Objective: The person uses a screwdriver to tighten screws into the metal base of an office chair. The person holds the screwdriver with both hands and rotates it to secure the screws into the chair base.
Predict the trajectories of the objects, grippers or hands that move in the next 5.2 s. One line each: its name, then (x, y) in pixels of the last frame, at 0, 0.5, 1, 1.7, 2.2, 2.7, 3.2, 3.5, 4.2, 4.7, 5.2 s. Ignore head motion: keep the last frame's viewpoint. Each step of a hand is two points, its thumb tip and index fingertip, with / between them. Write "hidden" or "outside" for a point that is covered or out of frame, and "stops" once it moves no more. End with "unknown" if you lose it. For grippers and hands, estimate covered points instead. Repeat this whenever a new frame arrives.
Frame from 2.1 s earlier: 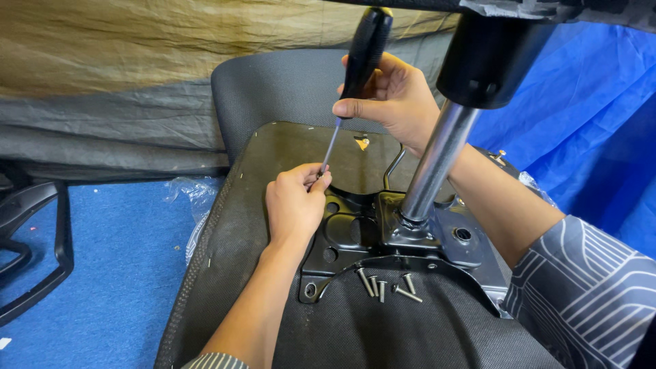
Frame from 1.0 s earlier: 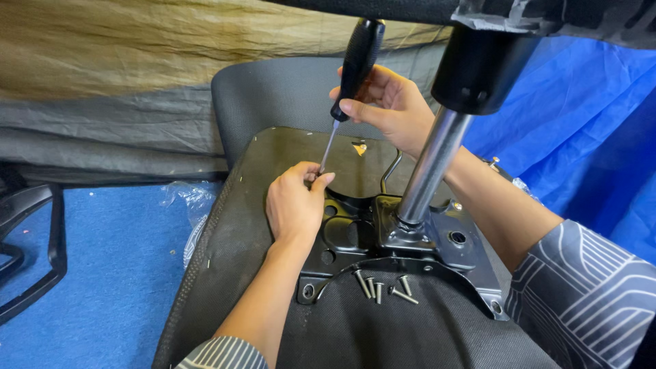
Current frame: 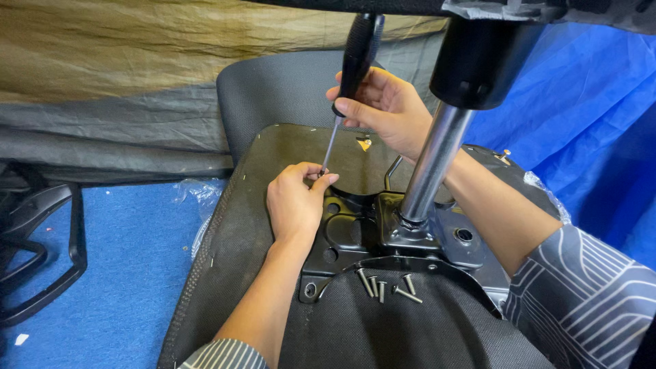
black and yellow screwdriver: (350, 81) (352, 85) (345, 85) (352, 85) (352, 86) (346, 84) (355, 89) (350, 88) (356, 92) (362, 93) (357, 93)
left hand: (333, 177)/(322, 174) (326, 180)/(326, 167) (329, 180)/(317, 171) (327, 179)/(320, 176) (313, 176)/(319, 164) (319, 177)/(326, 162) (327, 178)/(323, 176) (321, 177)/(323, 166) (327, 179)/(326, 171) stops
right hand: (344, 107)/(341, 81) (347, 106)/(343, 84) (344, 107)/(338, 88) (337, 106)/(339, 91) (336, 118)/(342, 83) (329, 114)/(330, 93) (332, 115)/(339, 89) (337, 119)/(338, 88) (341, 119)/(345, 90) (347, 106)/(349, 88) (347, 116)/(346, 80)

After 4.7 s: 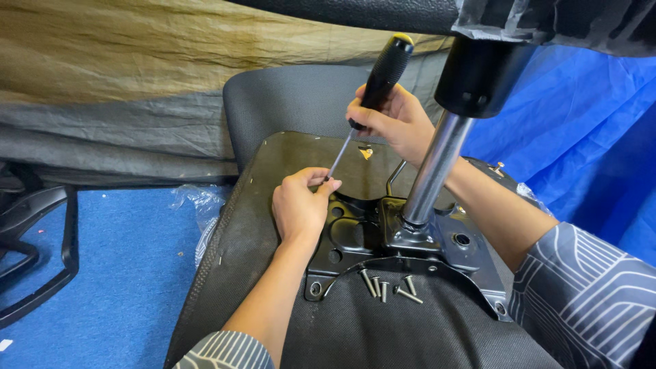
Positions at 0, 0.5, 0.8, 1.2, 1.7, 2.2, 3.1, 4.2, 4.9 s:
right hand: (356, 112)/(358, 95) (356, 122)/(356, 88) (357, 114)/(363, 89) (361, 107)/(358, 96) (358, 112)/(359, 111) (352, 119)/(358, 92) (354, 119)/(358, 90) (346, 121)/(340, 98) (350, 111)/(347, 97)

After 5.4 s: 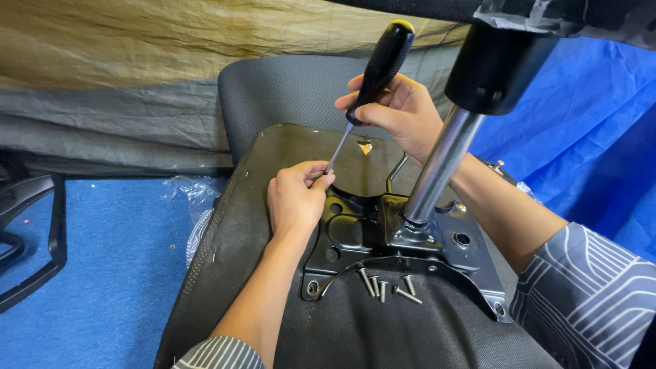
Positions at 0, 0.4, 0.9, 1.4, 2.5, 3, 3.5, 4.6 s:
right hand: (358, 110)/(352, 86) (351, 110)/(351, 107) (352, 115)/(347, 97) (351, 119)/(353, 93) (360, 111)/(363, 77) (364, 110)/(367, 88) (362, 112)/(363, 88) (360, 114)/(360, 93)

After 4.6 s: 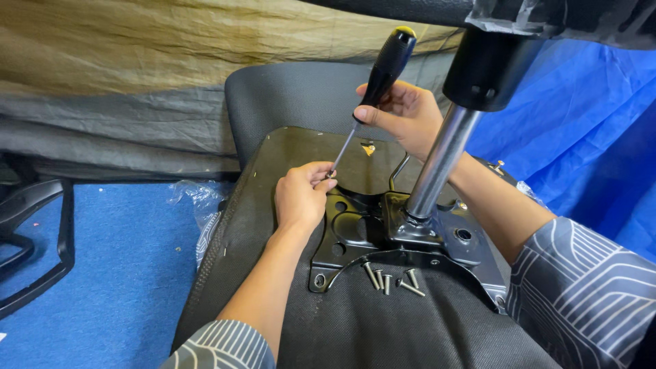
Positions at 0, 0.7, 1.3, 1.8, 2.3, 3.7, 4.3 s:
black and yellow screwdriver: (374, 93) (372, 93) (378, 97) (375, 97) (372, 95) (403, 103) (494, 135)
left hand: (334, 179)/(333, 165) (332, 175)/(331, 169) (336, 177)/(334, 170) (342, 180)/(330, 168) (335, 179)/(331, 169) (338, 178)/(329, 173) (359, 188)/(360, 180)
right hand: (361, 115)/(362, 96) (362, 114)/(363, 89) (361, 111)/(355, 103) (367, 112)/(364, 89) (359, 117)/(364, 93) (400, 110)/(404, 93) (485, 132)/(485, 122)

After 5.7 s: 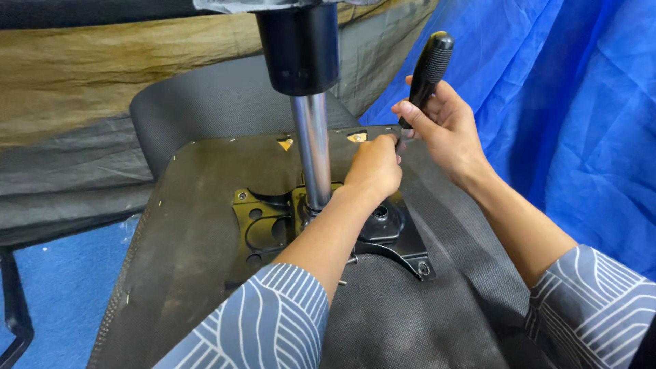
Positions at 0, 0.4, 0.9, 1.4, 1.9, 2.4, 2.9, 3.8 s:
left hand: (394, 161)/(399, 152) (391, 160)/(399, 146) (394, 156)/(400, 158) (394, 159)/(400, 152) (397, 154)/(402, 148) (397, 147)/(399, 150) (394, 152)/(400, 156) (392, 153)/(398, 152)
right hand: (404, 107)/(408, 82) (404, 109)/(405, 96) (395, 118)/(397, 100) (407, 110)/(404, 95) (400, 117)/(407, 101) (393, 118)/(400, 95) (396, 117)/(404, 96) (391, 111)/(397, 96)

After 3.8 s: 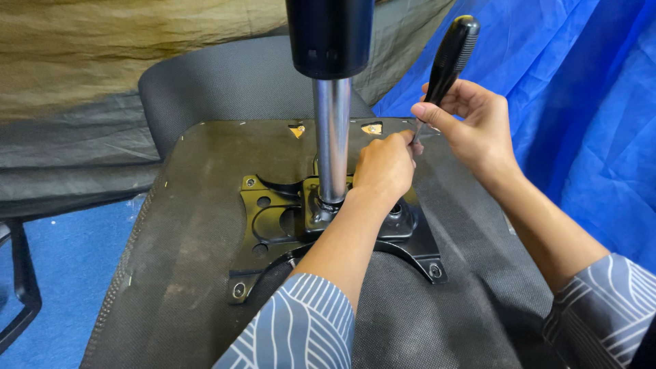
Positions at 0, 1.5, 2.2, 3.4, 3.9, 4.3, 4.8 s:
left hand: (411, 151)/(417, 151) (416, 151)/(411, 153) (419, 161)/(432, 153) (419, 151)/(422, 161) (413, 154)/(418, 162) (414, 151)/(415, 160) (415, 152)/(411, 156)
right hand: (416, 107)/(423, 92) (394, 79)/(424, 90) (437, 113)/(448, 93) (419, 121)/(421, 100) (416, 113)/(425, 103) (420, 116)/(422, 103) (433, 110)/(427, 107)

